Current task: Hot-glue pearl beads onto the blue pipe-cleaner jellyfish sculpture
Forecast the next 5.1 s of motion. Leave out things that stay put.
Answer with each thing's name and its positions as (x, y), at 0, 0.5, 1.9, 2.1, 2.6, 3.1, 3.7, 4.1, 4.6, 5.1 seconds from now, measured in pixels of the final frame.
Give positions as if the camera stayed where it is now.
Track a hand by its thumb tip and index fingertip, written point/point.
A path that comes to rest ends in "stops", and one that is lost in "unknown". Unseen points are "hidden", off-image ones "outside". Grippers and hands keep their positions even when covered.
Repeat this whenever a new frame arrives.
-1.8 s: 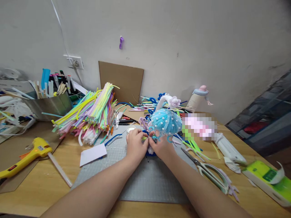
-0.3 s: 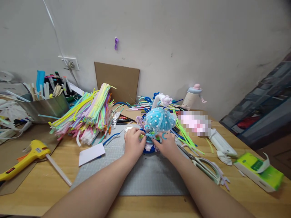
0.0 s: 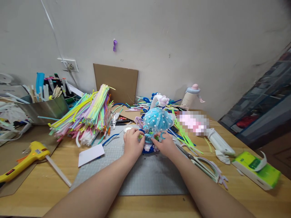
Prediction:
scissors with pale green handles: (199, 163) (199, 163) (199, 163) (199, 163) (199, 163) (197, 161) (205, 164) (171, 165) (168, 163) (167, 161)
left hand: (144, 137)/(144, 135) (149, 138)/(153, 134) (149, 135)/(152, 135) (148, 135)/(152, 135) (148, 135)/(152, 135) (147, 137)/(153, 135) (150, 137)/(152, 136) stops
right hand: (152, 137)/(153, 139) (154, 137)/(153, 137) (153, 138)/(154, 139) (153, 138)/(153, 139) (152, 138)/(152, 138) (206, 171)/(202, 168) (204, 167)/(200, 172) (173, 159)/(166, 170) (170, 156)/(163, 167) (169, 156)/(163, 167)

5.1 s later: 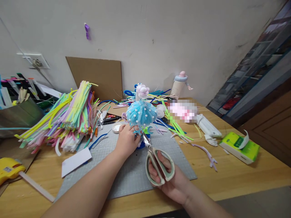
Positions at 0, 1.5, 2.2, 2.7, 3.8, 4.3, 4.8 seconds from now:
scissors with pale green handles: (155, 157) (143, 156) (140, 156) (147, 171) (188, 152) (187, 151) hidden
small white dish of pearl beads: (116, 129) hidden hidden hidden (115, 129) (132, 166) (132, 166)
left hand: (140, 133)/(141, 133) (131, 128)/(132, 128) (132, 128)/(133, 128) (122, 131)/(122, 129) (110, 132)/(113, 135) (124, 175)/(126, 178) (3, 177)/outside
right hand: (158, 151)/(152, 164) (146, 148)/(140, 161) (143, 148)/(138, 160) (143, 171)/(145, 177) (192, 155)/(188, 152) (194, 154)/(189, 148) unknown

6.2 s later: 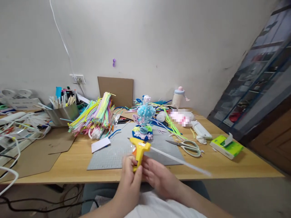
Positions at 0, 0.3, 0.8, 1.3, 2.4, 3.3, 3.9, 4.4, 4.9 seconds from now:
yellow hot glue gun: hidden (169, 153) (180, 132) (168, 139) (164, 139) (156, 134) stops
right hand: (149, 163)/(140, 158) (165, 157)/(160, 155) (174, 138)/(171, 138) (165, 145)/(162, 149) (159, 142)/(160, 149) (153, 136)/(152, 143) (155, 136)/(152, 143) (155, 137)/(153, 144) (155, 136)/(154, 145)

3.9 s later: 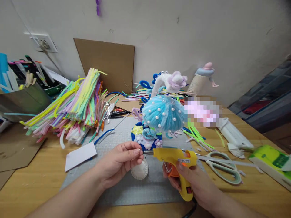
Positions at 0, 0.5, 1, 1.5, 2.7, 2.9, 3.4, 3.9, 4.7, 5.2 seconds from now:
yellow hot glue gun: (179, 160) (180, 162) (179, 162) (180, 164) (180, 164) (179, 165) (180, 164) (180, 165) (180, 165) (180, 175)
pearl bead: (140, 151) (141, 152) (141, 154) (141, 156) (142, 156) (142, 157) (142, 156) (142, 157) (141, 154) (141, 132)
left hand: (142, 151)/(141, 149) (143, 152)/(141, 150) (144, 155)/(140, 152) (143, 156)/(139, 154) (143, 158)/(139, 155) (142, 157)/(140, 155) (143, 158)/(140, 155) (142, 158)/(139, 155) (142, 154)/(138, 152) (144, 134)/(141, 133)
right hand: (176, 162)/(166, 171) (177, 167)/(168, 174) (176, 165)/(171, 178) (177, 169)/(175, 182) (175, 170)/(175, 186) (176, 170)/(174, 186) (177, 169)/(173, 182) (177, 170)/(173, 185) (178, 171)/(173, 185) (178, 186)/(171, 193)

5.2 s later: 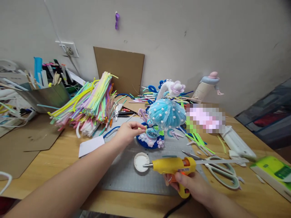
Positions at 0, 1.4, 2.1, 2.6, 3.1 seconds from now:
yellow hot glue gun: (177, 168) (173, 171) (173, 171) (177, 173) (177, 175)
left hand: (148, 131)/(146, 130) (151, 130)/(151, 130) (149, 131)/(151, 129) (138, 148)/(142, 147) (143, 163)/(146, 166)
right hand: (175, 175)/(168, 183) (171, 179)/(165, 187) (171, 179)/(165, 186) (178, 184)/(172, 189) (177, 186)/(173, 188)

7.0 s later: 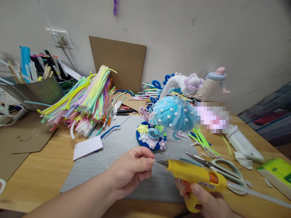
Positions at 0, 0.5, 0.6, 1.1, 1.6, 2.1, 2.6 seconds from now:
yellow hot glue gun: hidden hidden hidden (196, 178) (194, 185) (187, 197) (187, 192)
pearl bead: (154, 160) (154, 160) (154, 160) (154, 159) (147, 145) hidden hidden
left hand: (155, 162)/(152, 158) (155, 161)/(150, 159) (155, 161)/(150, 158) (155, 161)/(151, 157) (149, 147)/(146, 145) (156, 134)/(157, 135) (163, 136)/(165, 136)

